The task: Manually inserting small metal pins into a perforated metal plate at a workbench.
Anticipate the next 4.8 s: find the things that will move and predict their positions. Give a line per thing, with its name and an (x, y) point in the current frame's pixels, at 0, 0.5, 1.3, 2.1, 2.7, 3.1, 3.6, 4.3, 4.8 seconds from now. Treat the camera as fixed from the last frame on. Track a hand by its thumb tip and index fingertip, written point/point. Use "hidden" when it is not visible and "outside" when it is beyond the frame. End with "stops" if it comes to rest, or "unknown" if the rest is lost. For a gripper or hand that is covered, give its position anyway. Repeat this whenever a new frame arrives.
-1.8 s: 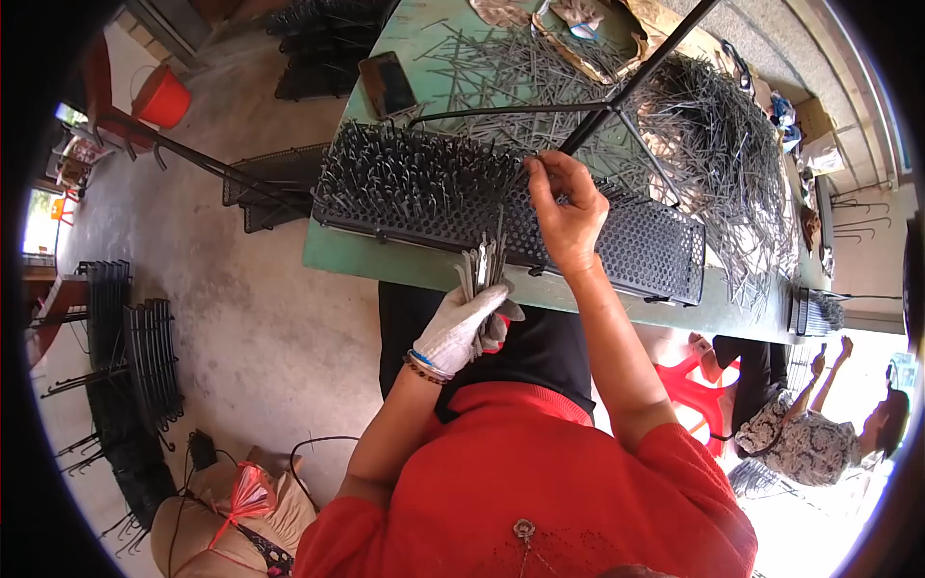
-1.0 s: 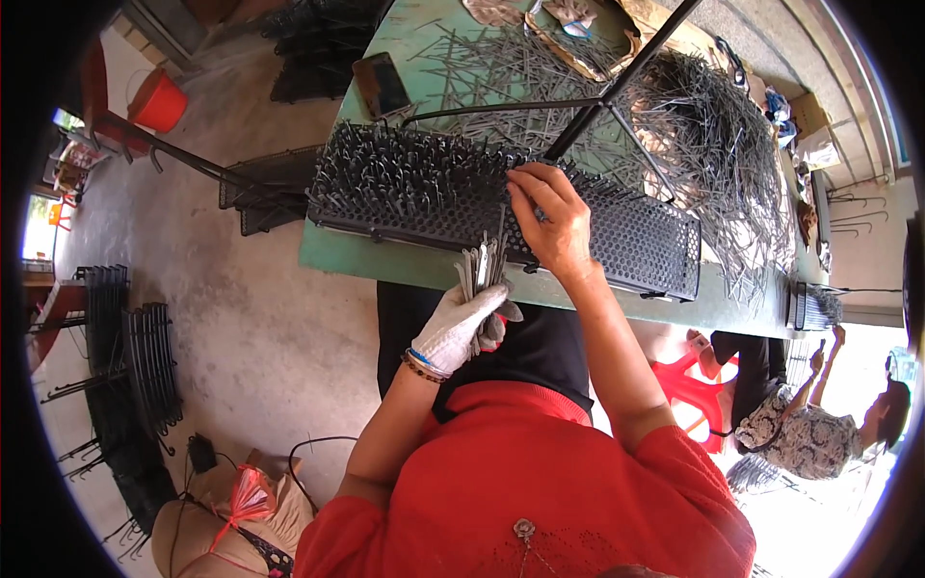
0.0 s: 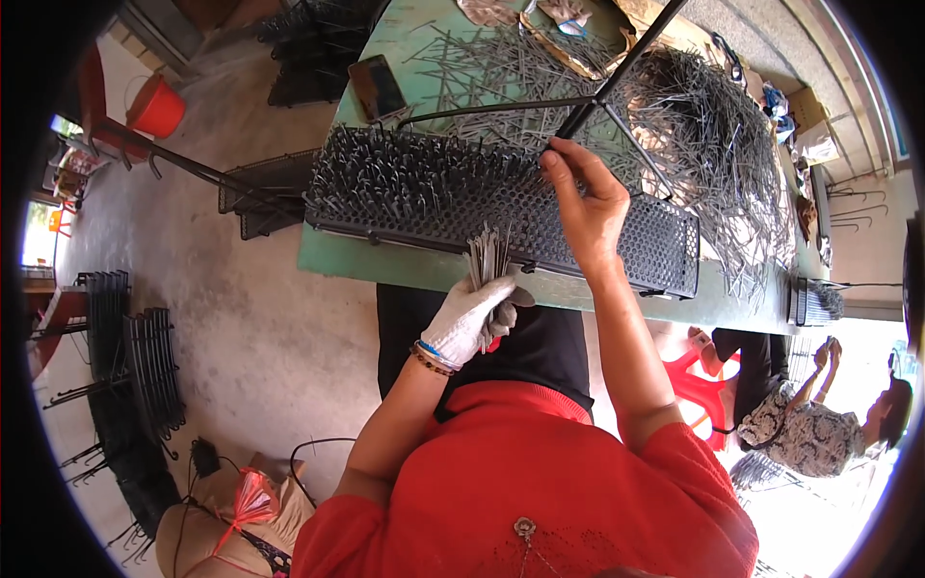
small metal pin: (532, 168) (503, 166) hidden hidden hidden hidden hidden hidden hidden
small metal pin: hidden hidden hidden hidden (544, 188) (534, 171) (528, 167) hidden hidden
small metal pin: hidden hidden hidden hidden hidden hidden hidden (516, 242) (550, 218)
left hand: (507, 282)/(516, 285) (506, 283)/(516, 283) (515, 285)/(523, 286) (506, 280)/(515, 283) (515, 286)/(526, 288) (507, 271)/(517, 281) (508, 290)/(515, 306) stops
right hand: (547, 160)/(550, 144) (514, 176)/(514, 158) (550, 178)/(545, 176) (514, 209)/(521, 199) (562, 173)/(560, 170) (547, 162)/(550, 153) (536, 161)/(542, 152) (522, 216)/(526, 210) (564, 191)/(563, 187)

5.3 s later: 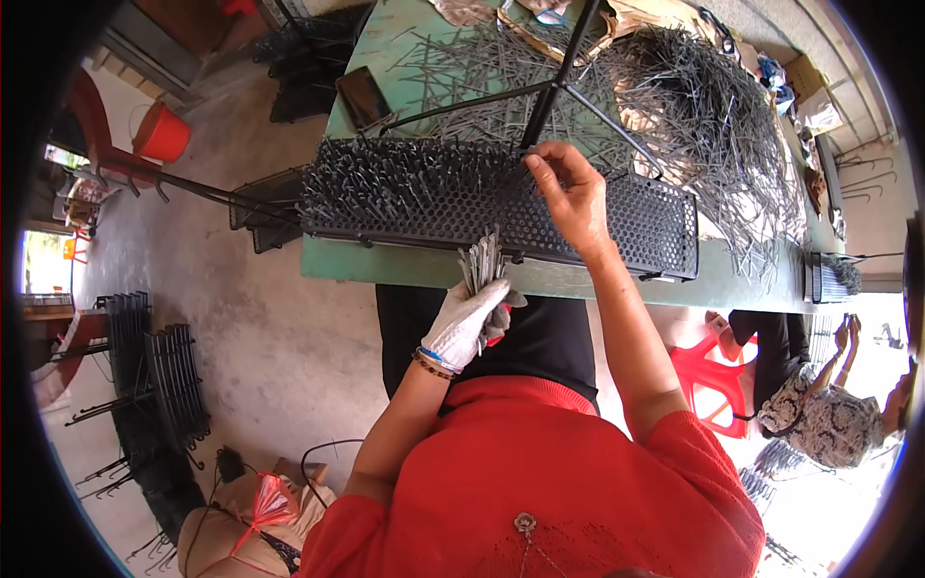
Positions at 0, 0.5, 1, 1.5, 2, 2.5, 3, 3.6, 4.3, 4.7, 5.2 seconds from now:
bundle of metal pins: (483, 269) (484, 268) (486, 269) (485, 269) (487, 269) (487, 269) (489, 269) (486, 265) (475, 270) (465, 271) (463, 271)
small metal pin: hidden hidden hidden hidden hidden hidden hidden hidden (482, 244) (477, 174) (452, 177)
left hand: (502, 284)/(507, 290) (502, 281)/(508, 291) (503, 283)/(510, 289) (504, 281)/(508, 289) (504, 283)/(510, 284) (504, 281)/(510, 287) (507, 282)/(515, 282) (502, 278)/(513, 280) (490, 282)/(504, 277) (479, 277)/(492, 286) (477, 278)/(489, 283)
right hand: (530, 163)/(534, 155) (531, 160)/(533, 151) (530, 163)/(533, 152) (518, 175)/(522, 162) (509, 178)/(511, 165) (516, 174)/(520, 165) (527, 174)/(533, 167) (527, 176)/(531, 160) (484, 225)/(487, 220) (483, 167)/(488, 146) (463, 175)/(460, 161)

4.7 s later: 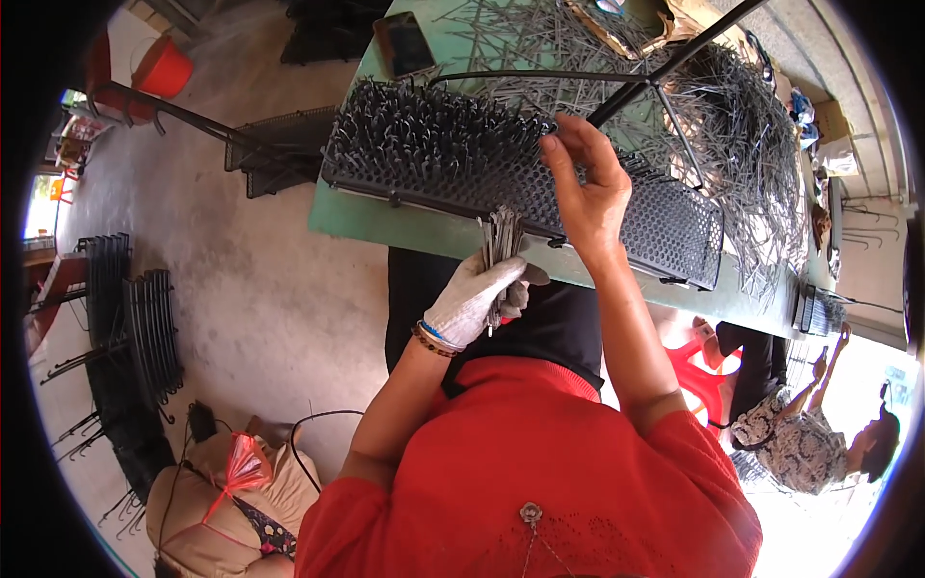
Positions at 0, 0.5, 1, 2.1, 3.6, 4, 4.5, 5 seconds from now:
small metal pin: (539, 149) (509, 145) (507, 143) hidden hidden hidden hidden hidden
small metal pin: hidden hidden hidden (506, 237) (539, 140) (527, 145) (539, 142) (533, 139)
right hand: (549, 143)/(557, 121) (521, 146)/(523, 131) (521, 152)/(520, 135) (517, 222)/(519, 217) (557, 127)/(556, 116) (546, 135)/(545, 124) (556, 133)/(557, 123) (545, 142)/(549, 128)

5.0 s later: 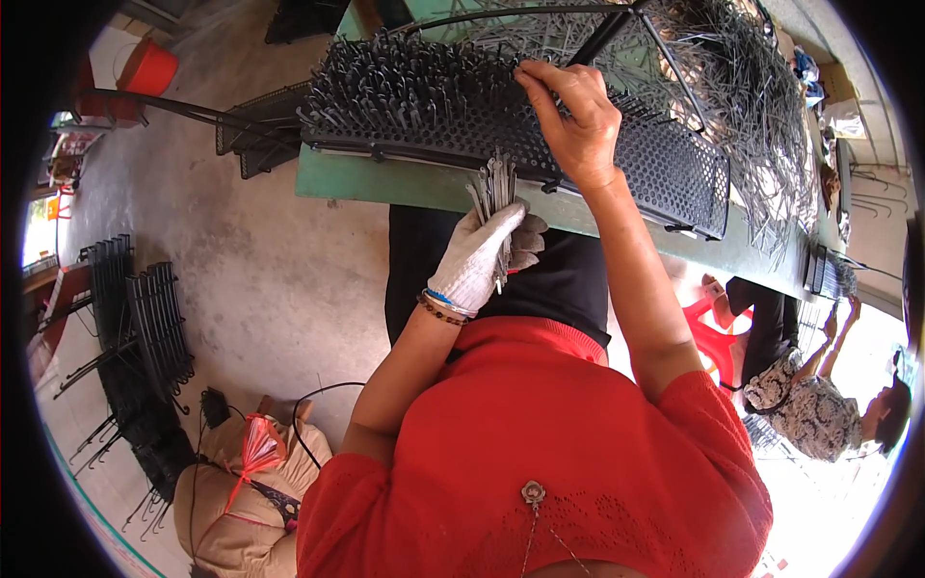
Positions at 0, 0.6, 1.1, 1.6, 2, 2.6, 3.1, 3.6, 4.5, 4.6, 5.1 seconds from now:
bundle of metal pins: (494, 197) (494, 195) (494, 197) (493, 196) (495, 196) (515, 204) (526, 196) (512, 186) stops
small metal pin: hidden hidden hidden hidden hidden (537, 178) (559, 188) (592, 100) (542, 94) (546, 94) hidden
left hand: (516, 207)/(522, 210) (516, 206)/(522, 211) (517, 205)/(525, 214) (511, 204)/(523, 207) (513, 205)/(522, 210) (537, 215)/(548, 217) (542, 207)/(554, 212) (532, 196)/(540, 200) (525, 200)/(535, 210) stops
right hand: (527, 80)/(529, 65) (524, 93)/(523, 81) (520, 84)/(517, 71) (514, 95)/(508, 80) (523, 98)/(519, 83) (544, 160)/(543, 156) (575, 156)/(565, 156) (622, 88)/(619, 76) (552, 97)/(557, 85) (553, 98)/(559, 85) (545, 130)/(552, 122)

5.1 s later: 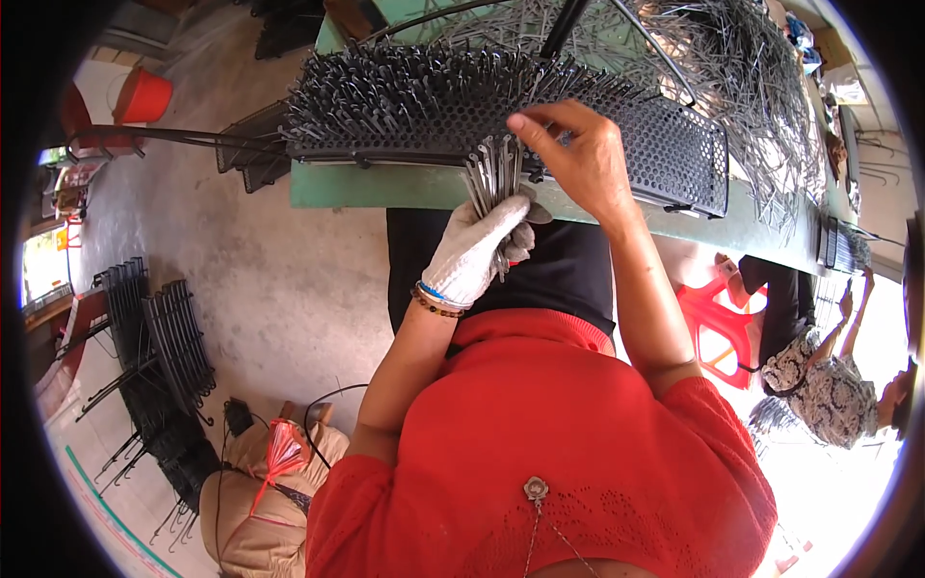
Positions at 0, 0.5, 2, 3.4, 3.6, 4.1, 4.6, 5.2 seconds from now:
small metal pin: hidden (532, 82) (499, 75) hidden hidden hidden hidden hidden
small metal pin: hidden hidden hidden hidden (503, 162) (555, 105) (529, 66) (504, 76)
left hand: (515, 195)/(528, 198) (511, 203)/(521, 204) (509, 202)/(521, 210) (506, 200)/(521, 207) (507, 194)/(523, 201) (496, 189)/(517, 204) (496, 192)/(506, 195) (500, 196)/(511, 199)
right hand: (522, 120)/(530, 111) (548, 62)/(547, 59) (514, 87)/(511, 71) (540, 104)/(526, 80) (512, 144)/(517, 135) (575, 83)/(570, 77) (535, 46)/(541, 36) (515, 78)/(518, 66)

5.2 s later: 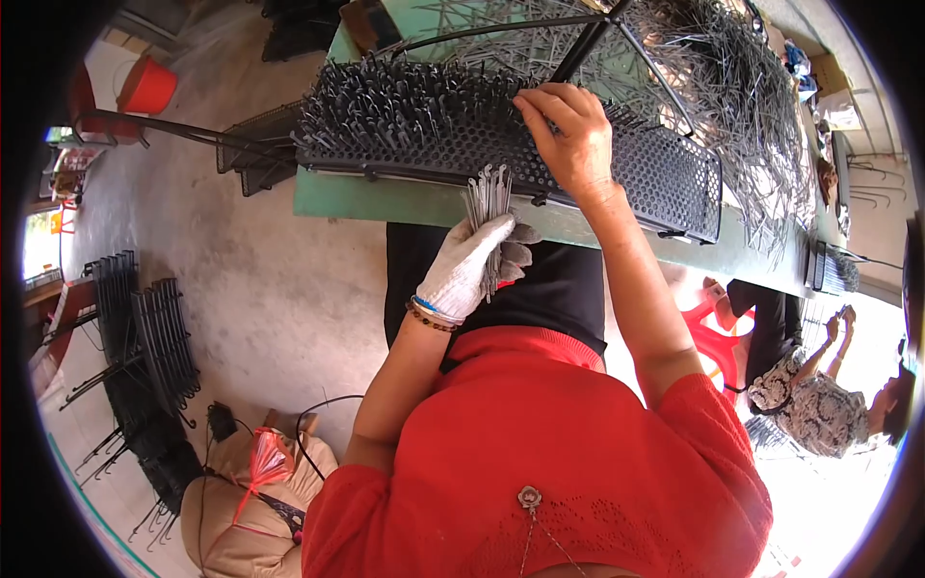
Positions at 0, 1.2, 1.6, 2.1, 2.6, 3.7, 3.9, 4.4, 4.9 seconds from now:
bundle of metal pins: (488, 207) (475, 209) stops
left hand: (503, 217)/(513, 220) (490, 215)/(506, 224) (483, 214)/(498, 218) (486, 210)/(506, 225) (488, 216)/(502, 223) stops
right hand: (525, 104)/(529, 93) (496, 91)/(498, 82) (478, 107)/(478, 96) (490, 114)/(487, 93) (480, 125)/(474, 109) (500, 92)/(501, 78) (495, 89)/(498, 76) (485, 106)/(488, 93) (490, 111)/(490, 81)

